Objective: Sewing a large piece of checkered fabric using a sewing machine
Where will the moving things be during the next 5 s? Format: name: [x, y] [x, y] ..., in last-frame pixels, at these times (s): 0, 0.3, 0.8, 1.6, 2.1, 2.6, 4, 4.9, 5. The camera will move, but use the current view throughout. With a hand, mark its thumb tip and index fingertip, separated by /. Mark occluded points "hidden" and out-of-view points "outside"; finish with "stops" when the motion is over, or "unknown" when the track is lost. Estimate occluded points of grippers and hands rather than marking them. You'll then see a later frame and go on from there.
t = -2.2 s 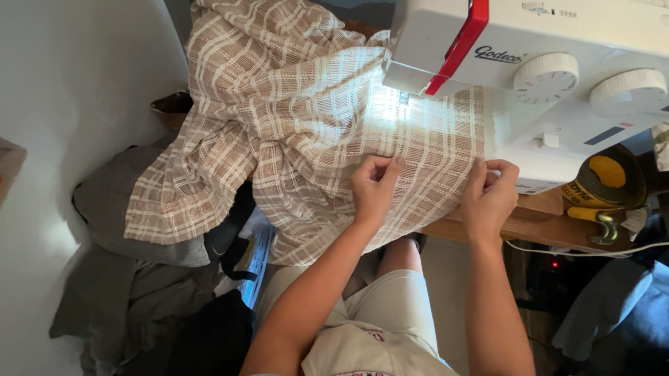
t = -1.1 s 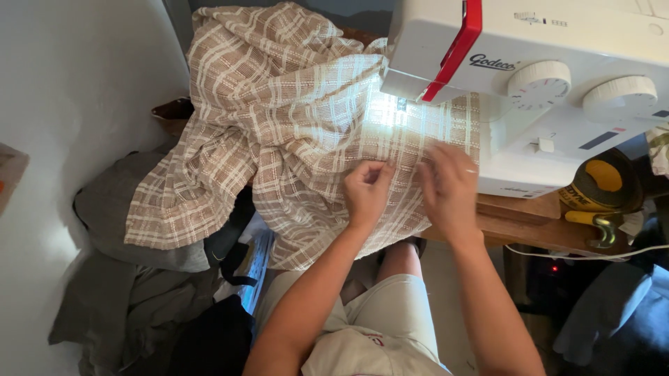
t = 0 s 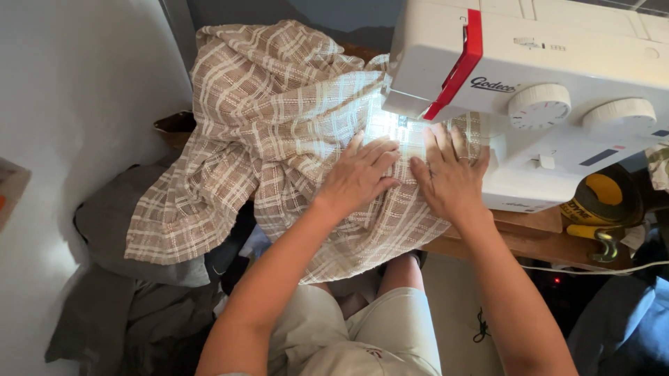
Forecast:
left hand: [400, 184]/[399, 155] [403, 182]/[397, 154] [405, 172]/[396, 152] [405, 159]/[389, 142] [402, 150]/[386, 142] [398, 141]/[372, 150] [421, 271]/[409, 241] [401, 198]/[398, 192] [398, 199]/[396, 195]
right hand: [411, 158]/[425, 131] [410, 152]/[424, 126] [417, 146]/[424, 123] [423, 138]/[424, 120] [420, 128]/[429, 128] [422, 132]/[432, 120] [459, 229]/[459, 216] [474, 222]/[467, 221] [477, 223]/[469, 222]

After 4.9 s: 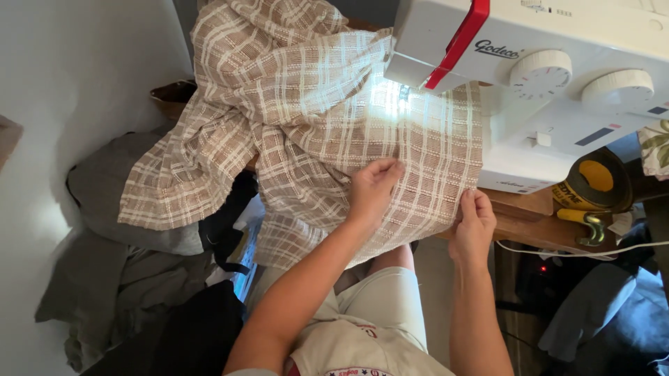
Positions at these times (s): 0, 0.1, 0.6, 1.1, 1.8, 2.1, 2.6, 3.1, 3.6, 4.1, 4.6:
left hand: [402, 162]/[399, 158] [399, 164]/[396, 161] [397, 167]/[392, 164] [399, 172]/[392, 164] [391, 176]/[377, 171] [385, 176]/[374, 165] [389, 170]/[376, 164] [391, 171]/[385, 171] [391, 173]/[386, 174] [392, 172]/[388, 172] [386, 170]/[386, 172]
right hand: [470, 195]/[464, 194] [473, 196]/[466, 196] [445, 185]/[443, 183] [434, 184]/[432, 183] [478, 169]/[422, 151] [476, 186]/[412, 153] [480, 182]/[412, 153] [454, 170]/[408, 159] [468, 164]/[476, 154] [403, 143]/[400, 127] [405, 146]/[402, 129]

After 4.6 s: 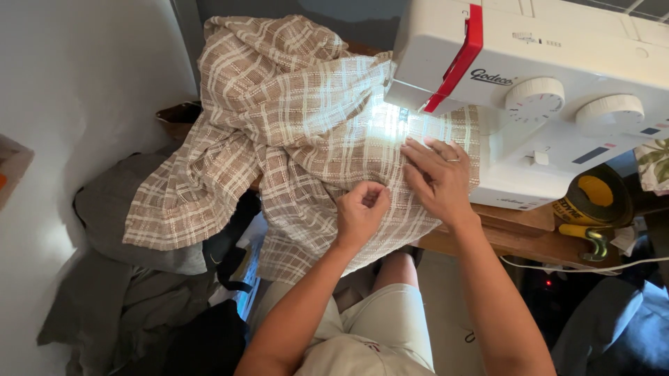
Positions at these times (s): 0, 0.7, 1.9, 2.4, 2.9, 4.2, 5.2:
left hand: [387, 191]/[387, 192] [403, 161]/[402, 139] [406, 146]/[395, 137] [411, 137]/[392, 125] [404, 138]/[381, 137] [378, 228]/[367, 229] [326, 226]/[315, 216]
right hand: [405, 167]/[402, 151] [407, 163]/[408, 144] [414, 143]/[426, 117] [423, 139]/[427, 116] [416, 125]/[425, 115] [419, 221]/[438, 201] [425, 232]/[424, 228]

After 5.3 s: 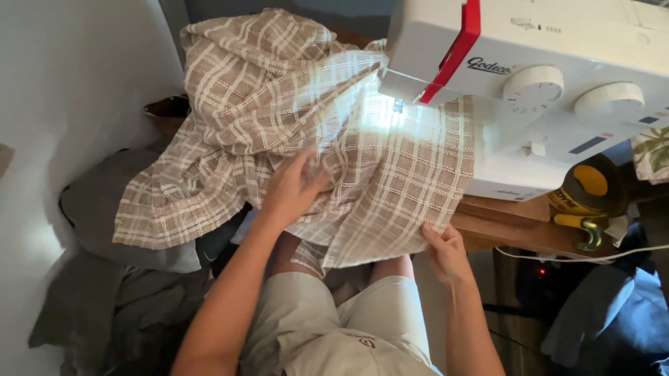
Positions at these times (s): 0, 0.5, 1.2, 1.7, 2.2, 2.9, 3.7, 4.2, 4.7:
left hand: [331, 175]/[319, 155] [352, 164]/[352, 164] [384, 179]/[382, 178] [385, 173]/[385, 173] [391, 174]/[384, 174] [380, 174]/[380, 173] [373, 198]/[378, 191] [377, 192]/[375, 192] [375, 197]/[376, 189]
right hand: [423, 220]/[422, 213] [428, 229]/[425, 219] [442, 227]/[434, 229] [449, 208]/[442, 205] [461, 183]/[454, 189] [446, 189]/[457, 183] [453, 191]/[457, 186] [452, 183]/[468, 179] [398, 172]/[400, 152]

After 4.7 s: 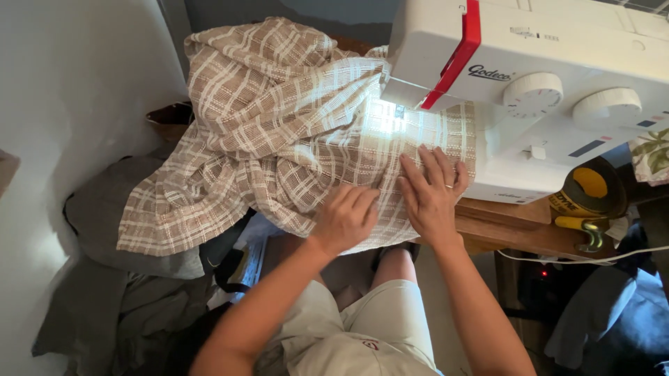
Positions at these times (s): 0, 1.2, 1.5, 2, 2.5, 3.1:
left hand: [378, 202]/[378, 195] [391, 177]/[384, 173] [399, 171]/[391, 159] [402, 162]/[393, 156] [402, 161]/[396, 154] [402, 149]/[393, 145]
right hand: [400, 177]/[401, 157] [403, 178]/[403, 158] [406, 177]/[408, 157] [410, 175]/[420, 151] [417, 169]/[423, 142] [413, 159]/[420, 131]

